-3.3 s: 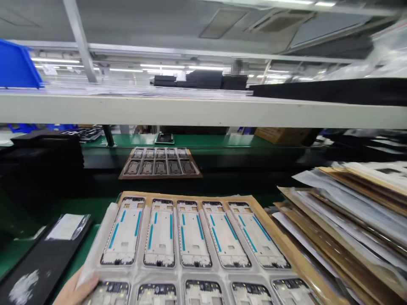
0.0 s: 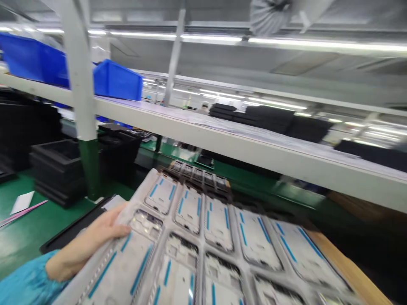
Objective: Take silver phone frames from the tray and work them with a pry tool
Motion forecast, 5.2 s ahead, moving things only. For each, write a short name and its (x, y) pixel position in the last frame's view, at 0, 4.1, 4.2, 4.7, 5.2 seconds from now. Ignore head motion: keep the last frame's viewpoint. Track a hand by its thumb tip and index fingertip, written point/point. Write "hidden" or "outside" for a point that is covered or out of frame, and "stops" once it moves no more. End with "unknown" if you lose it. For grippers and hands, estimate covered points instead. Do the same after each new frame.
clear tray of phone frames with blue strips: (203, 254) (202, 183) stops
thin metal pry tool: hidden (188, 189) (186, 193) (180, 195) (179, 195)
left hand: (139, 222)/(147, 200) (139, 225)/(146, 222) (115, 222)/(116, 218) (102, 234)/(101, 237) (110, 231)/(107, 229)

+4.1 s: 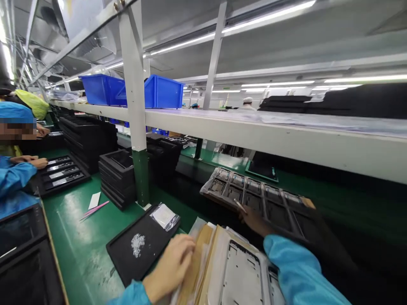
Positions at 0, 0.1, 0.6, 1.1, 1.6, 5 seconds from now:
thin metal pry tool: (241, 207) (239, 212) (231, 214) (230, 214) (229, 214) hidden
left hand: (188, 249)/(195, 247) (161, 239)/(161, 233) (148, 248)/(147, 251) (155, 246)/(152, 242) (154, 237)/(152, 234) (234, 221)/(229, 217)
right hand: (240, 213)/(238, 215) (236, 216)/(235, 218) (230, 219)/(230, 223) (226, 217)/(228, 219) (228, 218)/(230, 218) unknown

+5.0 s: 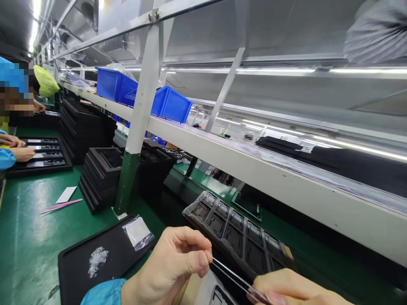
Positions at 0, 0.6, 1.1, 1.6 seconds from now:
thin metal pry tool: hidden hidden (285, 276) outside
left hand: (212, 261)/(208, 253) (211, 256)/(205, 252) (208, 251)/(215, 257) outside

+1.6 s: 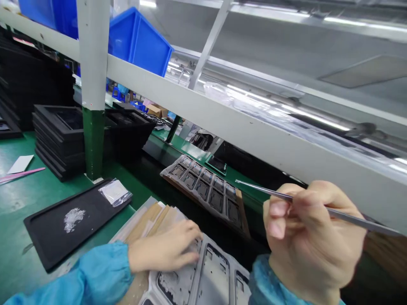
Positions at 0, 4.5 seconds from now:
thin metal pry tool: (321, 208) (192, 228)
silver phone frame: (179, 273) (169, 222)
left hand: (198, 254)/(202, 240) (165, 193)/(169, 196)
right hand: (293, 188)/(297, 217) (178, 214)/(170, 199)

